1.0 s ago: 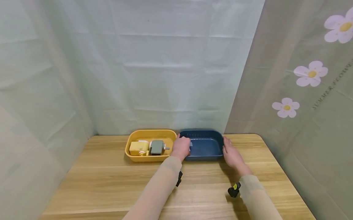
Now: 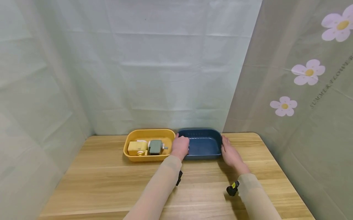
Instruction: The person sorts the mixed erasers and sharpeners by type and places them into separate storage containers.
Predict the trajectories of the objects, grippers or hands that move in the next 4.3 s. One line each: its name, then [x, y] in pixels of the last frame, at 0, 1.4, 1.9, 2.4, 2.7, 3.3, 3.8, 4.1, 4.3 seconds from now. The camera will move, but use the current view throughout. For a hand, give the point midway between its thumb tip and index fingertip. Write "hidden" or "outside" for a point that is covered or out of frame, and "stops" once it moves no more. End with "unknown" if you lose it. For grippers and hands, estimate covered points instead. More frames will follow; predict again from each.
left hand: [181, 151] [181, 148] [183, 142] [181, 147] [162, 161] [148, 195] [147, 205] stops

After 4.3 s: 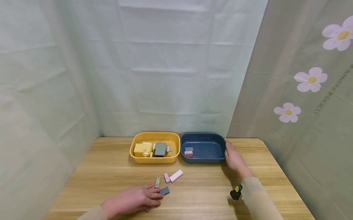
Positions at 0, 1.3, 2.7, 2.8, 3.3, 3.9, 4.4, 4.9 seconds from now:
pink eraser: [152, 206] [150, 208] [155, 197] [155, 196] [160, 187] [167, 179] [172, 176] [176, 171]
left hand: [150, 207] [148, 209] [151, 195] [153, 194] [156, 185] [163, 178] [169, 174] [174, 170]

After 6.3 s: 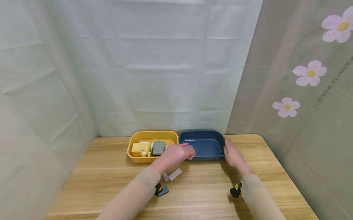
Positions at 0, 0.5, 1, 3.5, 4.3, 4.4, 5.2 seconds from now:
pink eraser: [190, 158] [193, 154] [194, 151] hidden [195, 153] stops
left hand: [186, 159] [187, 154] [190, 152] [193, 150] [191, 148] [189, 147] [182, 155]

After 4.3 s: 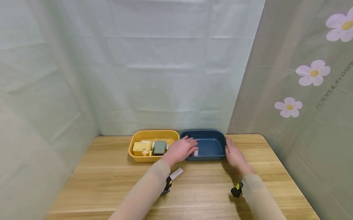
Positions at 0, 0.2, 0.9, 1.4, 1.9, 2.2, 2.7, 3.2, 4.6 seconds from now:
left hand: [192, 148] [190, 147] [183, 155] [171, 166] [165, 180] [163, 186] [162, 189] [162, 192] [164, 196]

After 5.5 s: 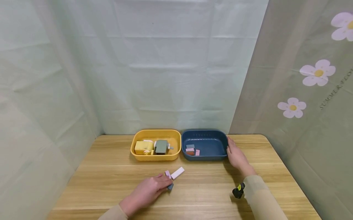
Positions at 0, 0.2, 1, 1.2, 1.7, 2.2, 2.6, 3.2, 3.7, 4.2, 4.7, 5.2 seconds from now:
dark blue eraser: [170, 186] [170, 185] [172, 178] [173, 177] [180, 171] [186, 164] [189, 160] [192, 155] [193, 149] [195, 146] [195, 142] hidden
left hand: [164, 186] [164, 185] [165, 179] [166, 178] [173, 171] [181, 164] [184, 160] [186, 154] [188, 149] [189, 147] [188, 145] [185, 143]

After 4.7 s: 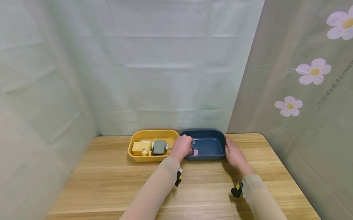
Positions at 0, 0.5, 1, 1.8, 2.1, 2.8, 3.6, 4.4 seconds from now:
left hand: [186, 145] [184, 144] [183, 143] [184, 141] [184, 140] [183, 139] [182, 147] [169, 169]

